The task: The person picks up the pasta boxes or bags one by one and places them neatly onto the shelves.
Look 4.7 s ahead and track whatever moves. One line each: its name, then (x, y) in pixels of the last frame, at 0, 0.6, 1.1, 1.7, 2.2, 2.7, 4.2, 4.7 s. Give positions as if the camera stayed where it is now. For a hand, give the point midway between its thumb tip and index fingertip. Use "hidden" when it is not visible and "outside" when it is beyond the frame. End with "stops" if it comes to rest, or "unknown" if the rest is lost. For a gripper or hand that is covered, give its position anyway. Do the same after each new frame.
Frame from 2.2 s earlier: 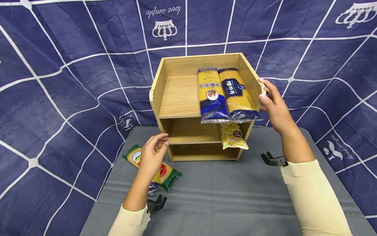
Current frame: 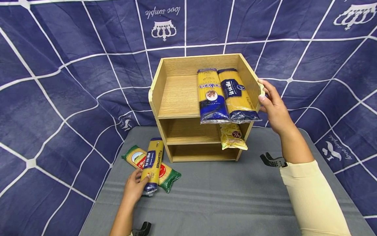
yellow and blue La Sicilia spaghetti bag: (153, 166) (153, 166) (153, 165) (153, 165) (152, 165) (152, 163) (145, 154) (143, 150)
left hand: (140, 175) (142, 177) (145, 181) (145, 179) (145, 179) (145, 178) (138, 170) (135, 168)

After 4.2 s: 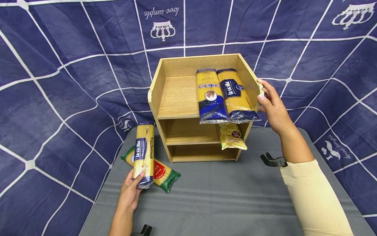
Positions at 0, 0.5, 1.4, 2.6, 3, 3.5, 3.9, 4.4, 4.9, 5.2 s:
yellow and blue La Sicilia spaghetti bag: (144, 154) (142, 150) (138, 140) (133, 127) (135, 123) (147, 120) (164, 122) (175, 125) (177, 123) (176, 122)
left hand: (138, 171) (135, 169) (131, 162) (130, 154) (131, 151) (141, 150) (152, 151) (160, 151) (160, 146) (159, 145)

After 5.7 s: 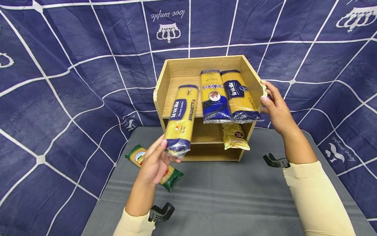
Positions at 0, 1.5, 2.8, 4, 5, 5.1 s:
yellow and blue La Sicilia spaghetti bag: (183, 117) (188, 106) (191, 98) stops
left hand: (168, 136) (175, 123) (190, 119) (188, 117) (154, 142) (152, 145)

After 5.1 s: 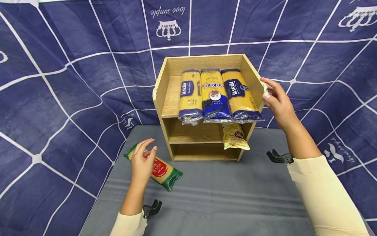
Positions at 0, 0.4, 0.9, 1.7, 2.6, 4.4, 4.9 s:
left hand: (151, 144) (148, 159) (144, 168) (142, 173) (148, 177) (151, 176) (152, 175)

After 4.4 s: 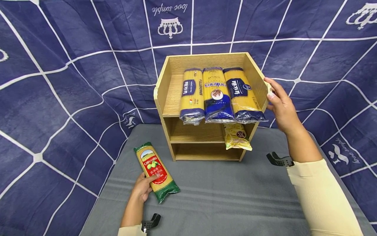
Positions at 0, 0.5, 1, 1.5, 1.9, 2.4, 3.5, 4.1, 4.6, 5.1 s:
green and red Olivoila spaghetti bag: (156, 170) (156, 170) (154, 166) (154, 164) (155, 161) (157, 161) (171, 163) (178, 162) (180, 161) (182, 160)
left hand: (152, 175) (153, 175) (152, 173) (152, 171) (154, 171) (157, 172) (168, 175) (174, 173) (177, 169) (178, 166)

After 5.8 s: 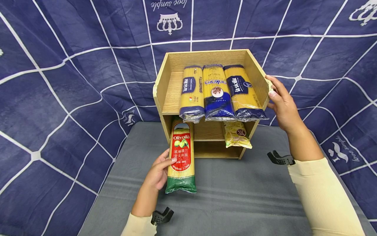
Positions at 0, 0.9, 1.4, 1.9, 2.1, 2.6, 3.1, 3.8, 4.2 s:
green and red Olivoila spaghetti bag: (181, 150) (180, 143) (179, 142) (179, 142) (180, 142) (180, 138) (181, 132) stops
left hand: (173, 154) (170, 149) (168, 154) (170, 160) (170, 160) (169, 154) (170, 147) (179, 160) (179, 161)

